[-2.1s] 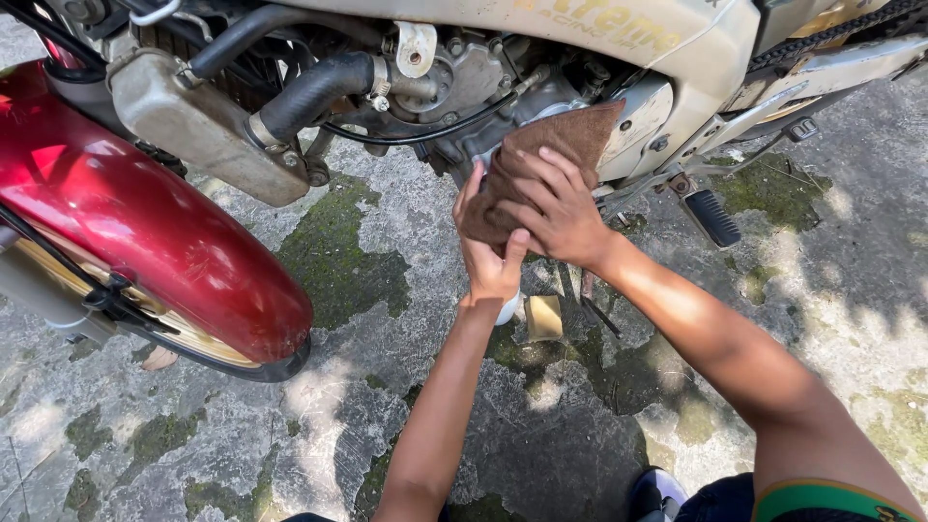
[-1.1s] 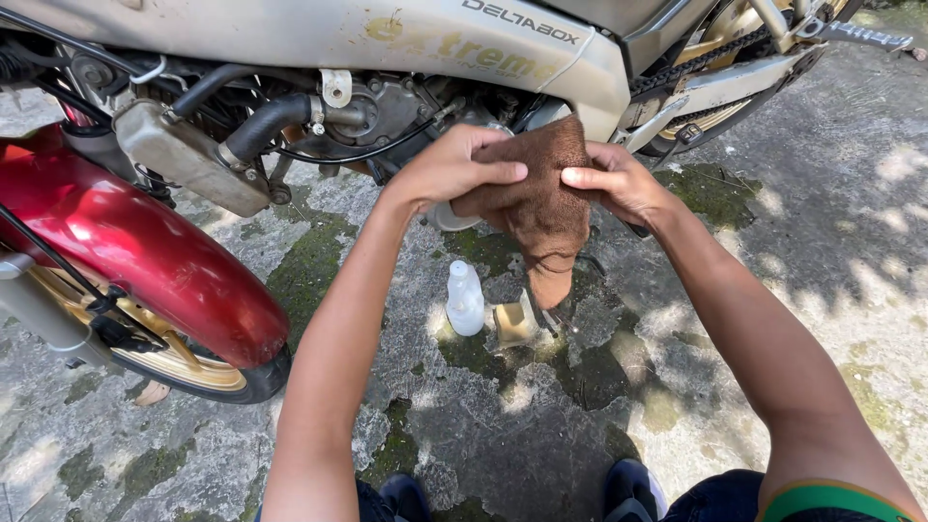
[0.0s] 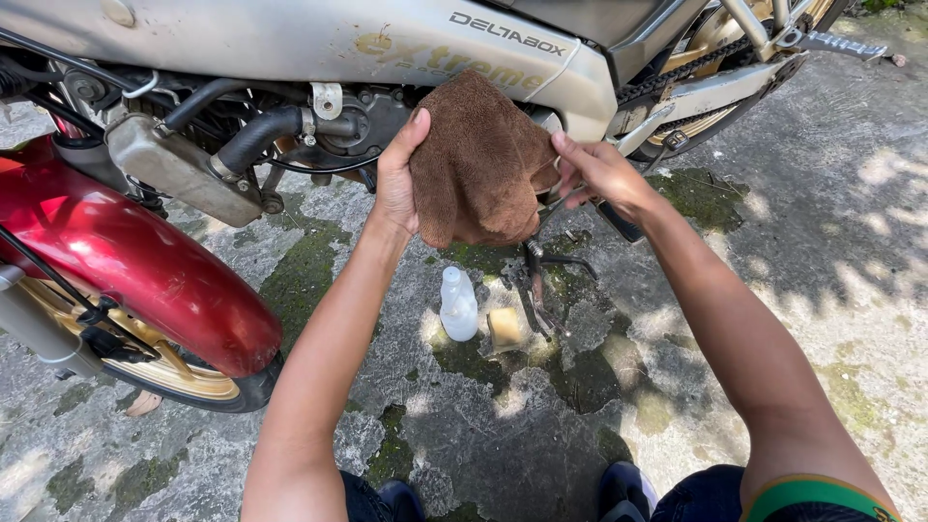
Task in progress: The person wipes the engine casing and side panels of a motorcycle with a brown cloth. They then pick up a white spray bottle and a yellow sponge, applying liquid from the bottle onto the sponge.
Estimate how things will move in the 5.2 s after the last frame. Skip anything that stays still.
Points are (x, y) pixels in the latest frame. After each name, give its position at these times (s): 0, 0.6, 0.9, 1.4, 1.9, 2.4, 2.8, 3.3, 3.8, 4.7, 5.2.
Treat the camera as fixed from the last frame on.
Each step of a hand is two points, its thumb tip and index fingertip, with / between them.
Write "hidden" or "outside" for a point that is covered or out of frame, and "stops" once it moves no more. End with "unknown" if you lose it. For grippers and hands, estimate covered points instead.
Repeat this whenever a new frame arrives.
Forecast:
brown cloth: (476, 160) (522, 181) (522, 174) (495, 185) (471, 223) (480, 151) (530, 148) (536, 144) (526, 153) (502, 130) (488, 141)
left hand: (431, 116)/(446, 103) (447, 120)/(479, 139) (468, 139)/(456, 146) (470, 128)/(458, 109) (448, 144)/(449, 136) (416, 181)/(419, 143) (408, 177)/(401, 140) (435, 183)/(424, 157) (431, 185)/(431, 159) (418, 205)/(410, 160) (394, 205)/(399, 160)
right hand: (555, 133)/(558, 179) (571, 121)/(572, 133) (593, 130)/(585, 120) (544, 189)/(557, 174) (501, 169)/(495, 177) (432, 200)/(423, 160) (497, 180)/(532, 152) (490, 168)/(538, 156) (481, 185)/(477, 176) (454, 154)/(491, 117) (438, 157)/(477, 128)

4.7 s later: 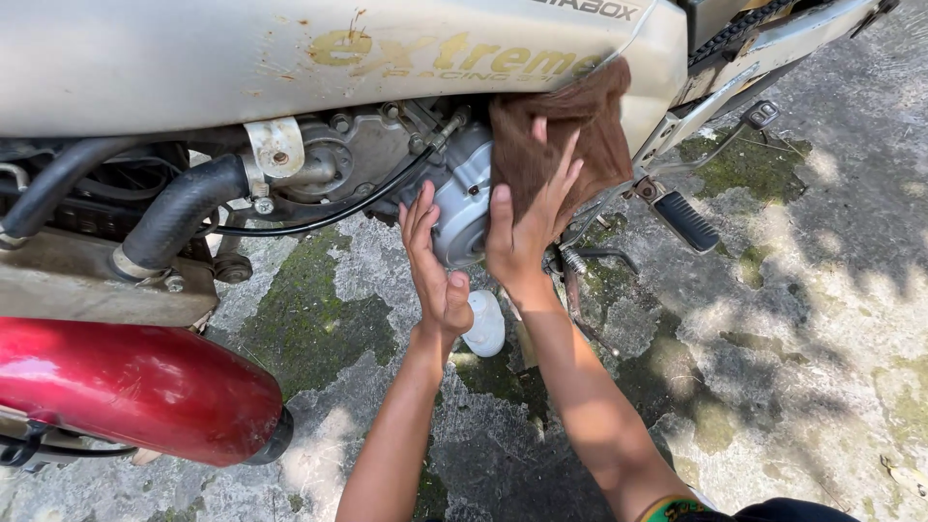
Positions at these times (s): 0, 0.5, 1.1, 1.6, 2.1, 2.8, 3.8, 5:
brown cloth: (563, 145) (537, 155) (535, 166) (548, 160) (559, 156) (493, 190) (565, 160) (539, 178)
left hand: (459, 273)/(439, 203) (426, 281)/(423, 206) (395, 279)/(403, 209) (408, 283)/(421, 214) (400, 277)/(416, 220) (391, 277)/(403, 226) (379, 289)/(401, 240) (389, 285)/(404, 239)
right hand: (497, 185)/(544, 125) (471, 183)/(520, 138) (459, 176)/(501, 145) (482, 170)/(511, 140) (514, 186)/(546, 133) (423, 255)/(417, 207) (503, 190)/(561, 161) (504, 213)/(502, 184)

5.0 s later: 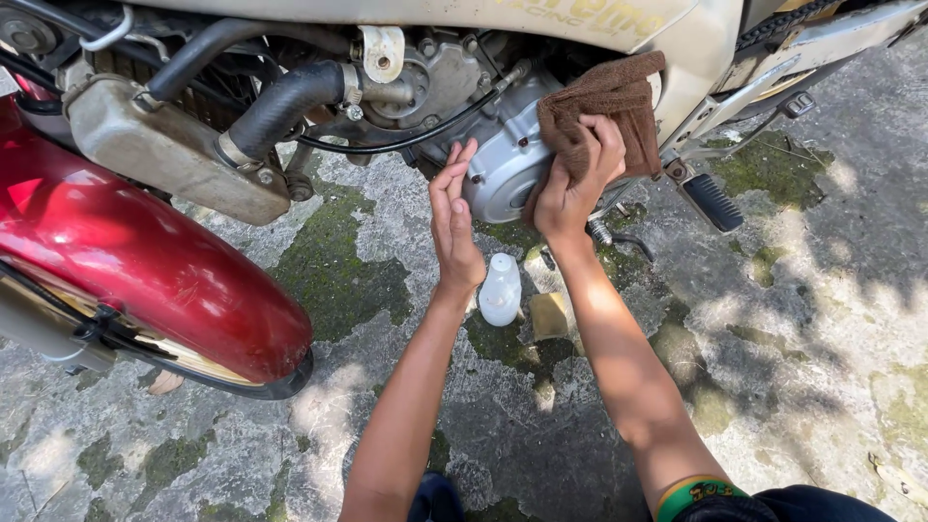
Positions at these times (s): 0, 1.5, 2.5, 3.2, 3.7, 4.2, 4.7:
brown cloth: (602, 119) (512, 146) (566, 100) (626, 79) (610, 79) (622, 80) (621, 81)
left hand: (456, 199)/(470, 162) (422, 212)/(436, 189) (485, 190)/(478, 154) (477, 164)/(502, 134) (474, 170)/(499, 139) (472, 171)/(494, 150) (471, 178)/(490, 149)
right hand: (563, 150)/(564, 124) (458, 226)/(453, 197) (550, 160)/(531, 122) (589, 104)/(649, 85) (561, 103)/(615, 65) (581, 103)/(606, 69) (580, 107)/(608, 70)

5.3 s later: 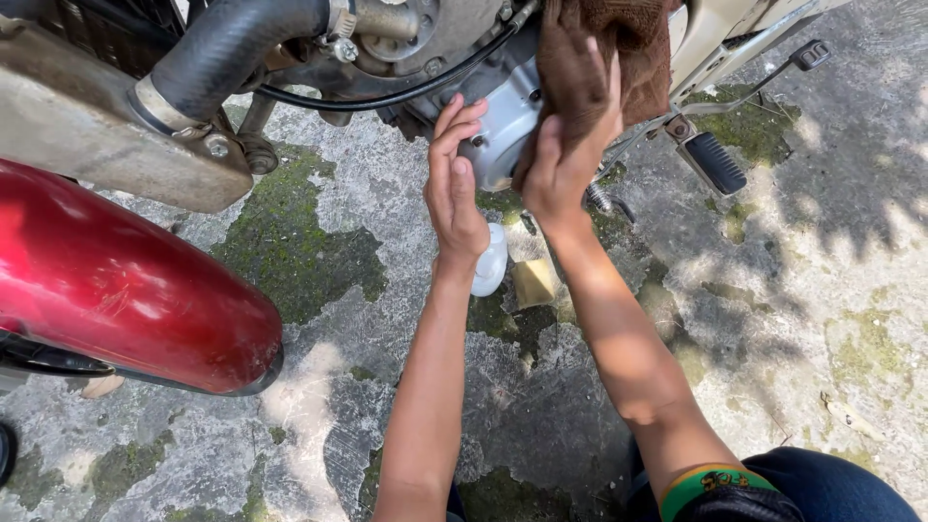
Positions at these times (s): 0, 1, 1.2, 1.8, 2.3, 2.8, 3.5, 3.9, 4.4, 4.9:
brown cloth: (602, 61) (551, 63) (579, 59) (627, 74) (655, 62) (642, 61) (665, 34) (629, 19) outside (699, 35)
left hand: (461, 159)/(483, 128) (436, 176)/(444, 150) (432, 176)/(444, 152) (443, 168)/(454, 145) (511, 152)/(488, 128) (520, 137)/(514, 109) (502, 130)/(521, 113) (511, 109)/(506, 93) (525, 76)/(538, 58) (537, 80)/(547, 69)
right hand: (552, 114)/(592, 57) (503, 113)/(499, 78) (535, 105)/(543, 53) (544, 123)/(586, 86) (577, 103)/(621, 70) (561, 125)/(628, 78) (614, 68)/(634, 29) (578, 68)/(580, 27) (622, 51)/outside (658, 42)/(658, 48)

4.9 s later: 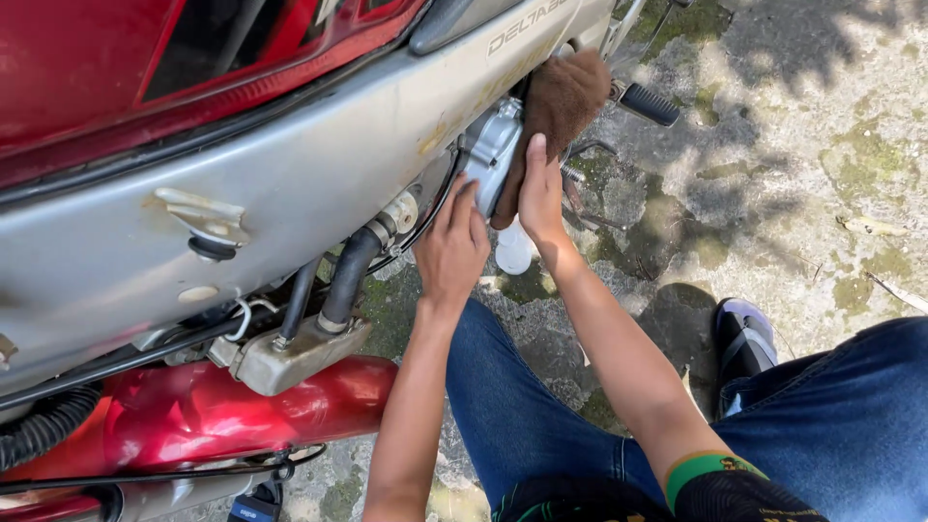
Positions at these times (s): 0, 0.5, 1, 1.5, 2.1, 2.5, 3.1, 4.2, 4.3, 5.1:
brown cloth: (558, 113) (553, 119) (542, 129) (526, 172) (549, 137) (536, 161) (548, 99) (535, 110) (520, 132) (520, 146)
left hand: (469, 202)/(472, 185) (473, 167)/(491, 131) (487, 183)/(492, 142) (489, 187)/(495, 143) (488, 186)/(491, 147) (493, 190)/(493, 147) (496, 192)/(485, 143) (502, 192)/(508, 174) (490, 188)/(499, 184) (479, 245)/(445, 215)
right hand: (532, 141)/(539, 122) (521, 142)/(533, 117) (503, 169)/(510, 139) (483, 242)/(486, 233) (518, 157)/(505, 148) (499, 174)/(505, 149) (509, 127)/(543, 88) (524, 148)/(519, 106) (531, 178)/(517, 189) (531, 127)/(549, 82)

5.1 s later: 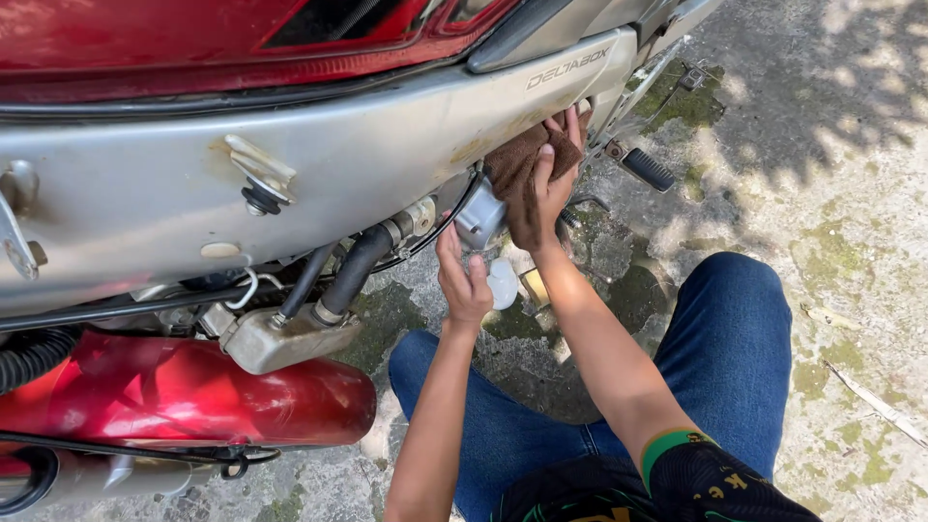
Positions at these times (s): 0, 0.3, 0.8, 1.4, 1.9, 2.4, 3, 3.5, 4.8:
brown cloth: (529, 167) (516, 184) (530, 175) (493, 200) (512, 194) (542, 229) (527, 223) (532, 190) (579, 186)
left hand: (478, 251)/(449, 218) (469, 254)/(449, 223) (494, 259)/(468, 220) (477, 263)/(468, 242) (497, 262)/(469, 232) (528, 267)/(523, 237) (487, 251)/(481, 248) (483, 250)/(468, 233) (486, 239)/(481, 231)
right hand: (542, 150)/(564, 113) (510, 190)/(501, 156) (531, 163)/(531, 135) (471, 250)/(459, 214) (501, 218)/(498, 176) (524, 242)/(521, 216) (521, 235)/(505, 210) (501, 218)/(516, 171) (576, 185)/(601, 150)

